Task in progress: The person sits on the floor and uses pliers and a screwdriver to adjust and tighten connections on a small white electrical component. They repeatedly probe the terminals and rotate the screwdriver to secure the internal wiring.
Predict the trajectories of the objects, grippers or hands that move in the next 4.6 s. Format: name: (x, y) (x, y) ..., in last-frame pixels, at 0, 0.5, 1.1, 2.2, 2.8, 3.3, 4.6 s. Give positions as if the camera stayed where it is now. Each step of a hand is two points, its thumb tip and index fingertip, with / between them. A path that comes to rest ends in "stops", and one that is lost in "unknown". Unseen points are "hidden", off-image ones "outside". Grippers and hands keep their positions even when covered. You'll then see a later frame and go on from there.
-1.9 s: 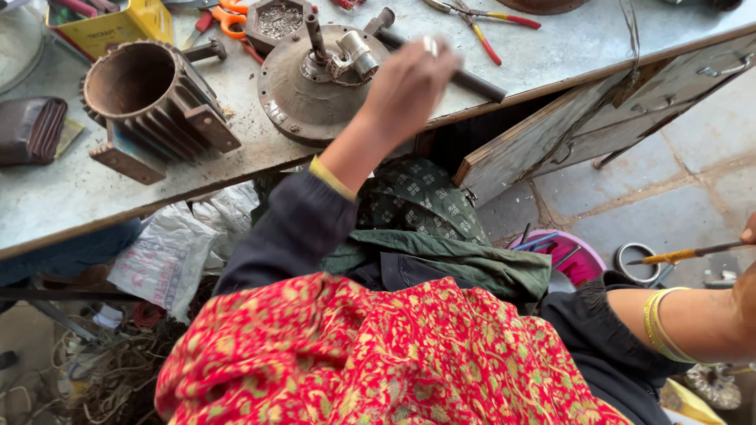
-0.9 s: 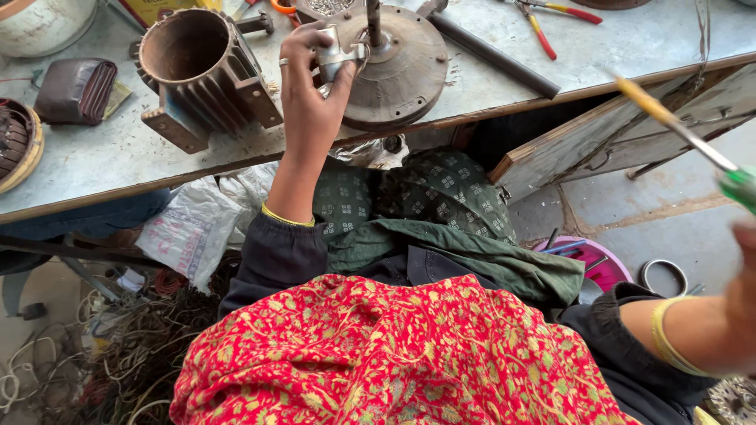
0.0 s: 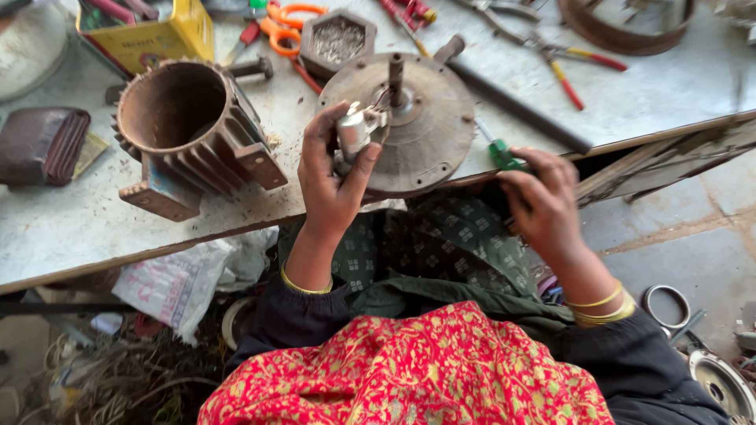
white capacitor with terminal block: (354, 130) (351, 133) (367, 158) (349, 124) (356, 127) (362, 131) (373, 138)
long green screwdriver with yellow-sleeved shaft: (490, 139) (501, 131) (508, 140) stops
pliers with red and yellow handles: (555, 57) (555, 57) (555, 57) (555, 57) (563, 57) (597, 90) (456, 146)
left hand: (375, 147)/(344, 109) (358, 148)/(335, 106) (383, 170)/(362, 139) (370, 142)/(342, 109) (381, 145)/(354, 117) (386, 149)/(362, 122) (398, 155)/(375, 124)
right hand: (507, 186)/(506, 175) (520, 170)/(520, 160) (406, 143)/(387, 111) (461, 131)/(464, 112) (575, 93)/(598, 72) (603, 135)/(623, 95) (478, 188)/(475, 147)

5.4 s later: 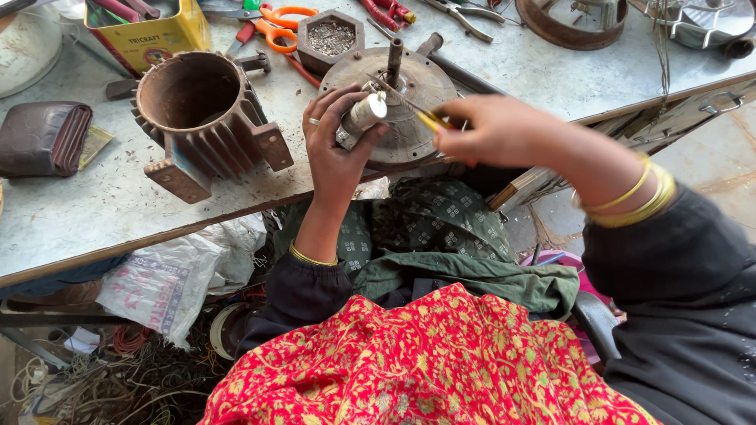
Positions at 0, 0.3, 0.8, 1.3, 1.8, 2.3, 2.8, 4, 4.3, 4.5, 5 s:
white capacitor with terminal block: (363, 116) (361, 106) (356, 101) (350, 98) (351, 95) (356, 95) (368, 100) (354, 98) (342, 128) (364, 172) (416, 193)
pliers with red and yellow handles: (421, 112) (425, 114) (430, 115) (448, 133) (436, 119) (437, 118) (415, 113) (474, 163) (488, 199) (497, 201) (496, 252)
left hand: (386, 127)/(365, 97) (380, 120)/(358, 96) (365, 118)/(347, 90) (359, 117)/(343, 93) (356, 113)/(347, 91) (363, 113)/(350, 89) (388, 122)/(361, 95) (361, 120)/(345, 87) (343, 148)/(337, 112) (355, 189)/(359, 152) (396, 204)/(428, 182)
right hand: (440, 146)/(442, 115) (446, 149)/(448, 106) (448, 146)/(438, 127) (460, 175)/(455, 143) (456, 158)/(460, 113) (451, 149)/(445, 124) (428, 152)/(443, 102) (478, 210)/(470, 164) (490, 237)/(486, 190) (492, 241)/(495, 188) (498, 249)/(516, 215)

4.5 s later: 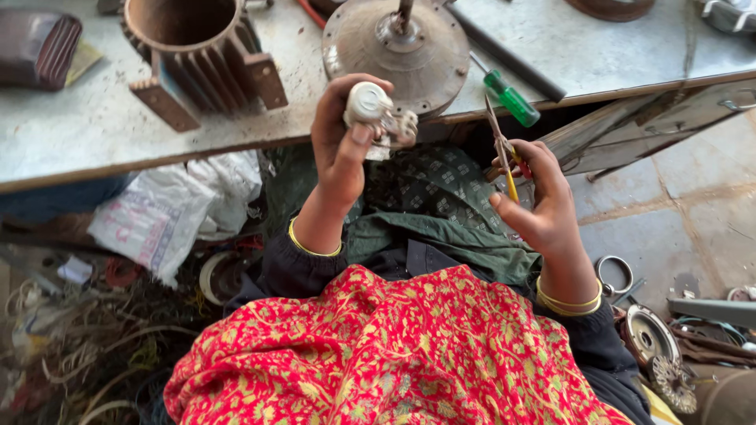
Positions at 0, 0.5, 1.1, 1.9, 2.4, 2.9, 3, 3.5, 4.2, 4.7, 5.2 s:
white capacitor with terminal block: (371, 106) (422, 130) (446, 164) (456, 170) (437, 201) (425, 202) (423, 207) (426, 211) (375, 134) (404, 142) (357, 205)
pliers with red and yellow handles: (504, 153) (494, 197) (521, 201) (519, 208) (472, 246) (458, 237) (451, 241) (442, 263) (429, 226) (460, 193) (447, 241)
left hand: (360, 122)/(369, 86) (400, 137)/(436, 122) (436, 150)/(466, 145) (463, 178)/(475, 161) (436, 213)/(459, 178) (453, 212)/(451, 183) (453, 215)/(449, 185) (436, 217)/(448, 193) (361, 132)/(367, 88) (385, 132)/(398, 102) (377, 220)/(370, 197)
right hand: (493, 199)/(505, 145) (499, 207)/(521, 168) (520, 216)/(558, 178) (517, 225)/(533, 192) (480, 274)/(464, 237) (470, 248)/(476, 218) (459, 260)/(457, 229) (465, 298)/(432, 290) (446, 252)/(451, 213) (474, 229)/(484, 185) (474, 263)/(463, 226)

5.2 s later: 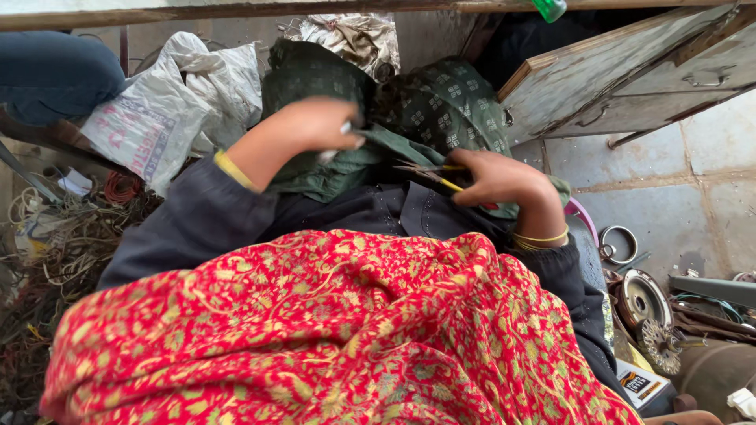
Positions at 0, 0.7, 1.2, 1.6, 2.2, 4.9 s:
white capacitor with terminal block: (343, 130) (241, 159) (320, 103) (366, 161) (387, 187) (332, 156)
pliers with red and yellow handles: (433, 175) (469, 165) (448, 150) (463, 138) stops
left hand: (362, 147)/(358, 125) (271, 126)/(294, 124) (306, 64)/(339, 58) (356, 146)/(374, 120) (369, 170)/(398, 161) (334, 149)/(344, 143)
right hand: (460, 199)/(453, 164) (439, 211)/(417, 159) (464, 200)/(453, 192) (391, 189)/(400, 147) (407, 183)/(405, 152) outside

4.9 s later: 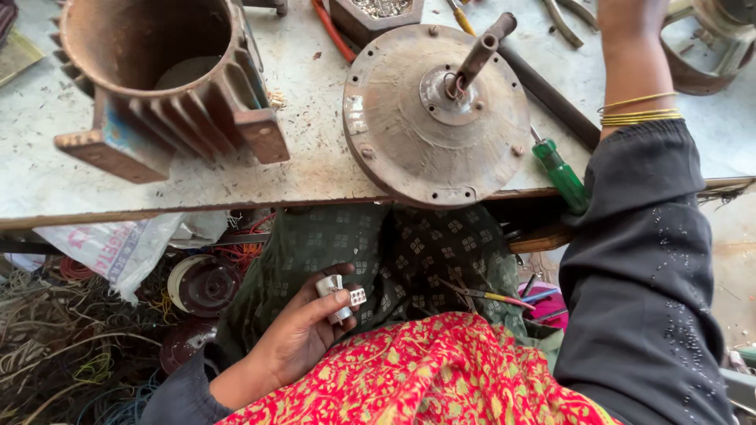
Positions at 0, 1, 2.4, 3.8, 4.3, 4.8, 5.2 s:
white capacitor with terminal block: (338, 296) (320, 398) (304, 317) (296, 311) (305, 315) (322, 321) (343, 317)
small green screwdriver: hidden (416, 409) (375, 338) (377, 348) (387, 346) (406, 352) (402, 354)
left hand: (341, 295)/(350, 273) (346, 390)/(351, 369) (323, 335)/(323, 310) (323, 334)/(311, 311) (332, 342)/(327, 316) (348, 345)/(352, 323) (354, 340)/(358, 323)
right hand: (622, 4)/(627, 1) (422, 424)/(403, 398) (383, 356)/(373, 328) (382, 365)/(378, 339) (388, 364)/(388, 339) (406, 368)/(408, 343) (404, 369)/(406, 343)

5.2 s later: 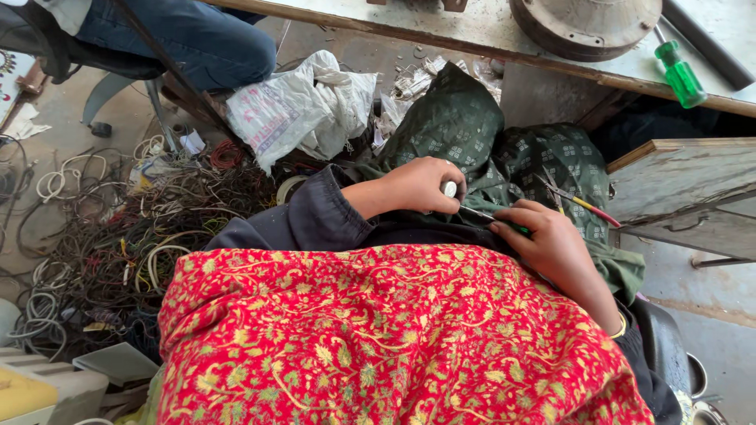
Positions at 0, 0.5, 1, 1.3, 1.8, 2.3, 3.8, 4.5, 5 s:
white capacitor with terminal block: (449, 189) (438, 182) (450, 198) (443, 197) (446, 172) (443, 166) hidden hidden (457, 142)
small green screwdriver: (495, 220) (511, 218) (501, 227) (518, 224) (506, 207) (509, 201) (511, 193) (514, 186) (543, 165)
left hand: (454, 208)/(457, 200) (447, 202)/(450, 193) (457, 222)/(458, 214) (453, 222)/(453, 213) (472, 191)/(472, 182) (470, 182)/(475, 173) (471, 101)/(466, 32) (502, 68)/outside (494, 131)/(526, 109)
right hand: (495, 228)/(499, 215) (509, 231)/(512, 217) (503, 237)/(504, 223) (521, 234)/(523, 220) (510, 215)/(508, 206) (508, 213)/(512, 201) (511, 207)/(517, 195) (513, 199)/(518, 187) (538, 186)/(543, 170)

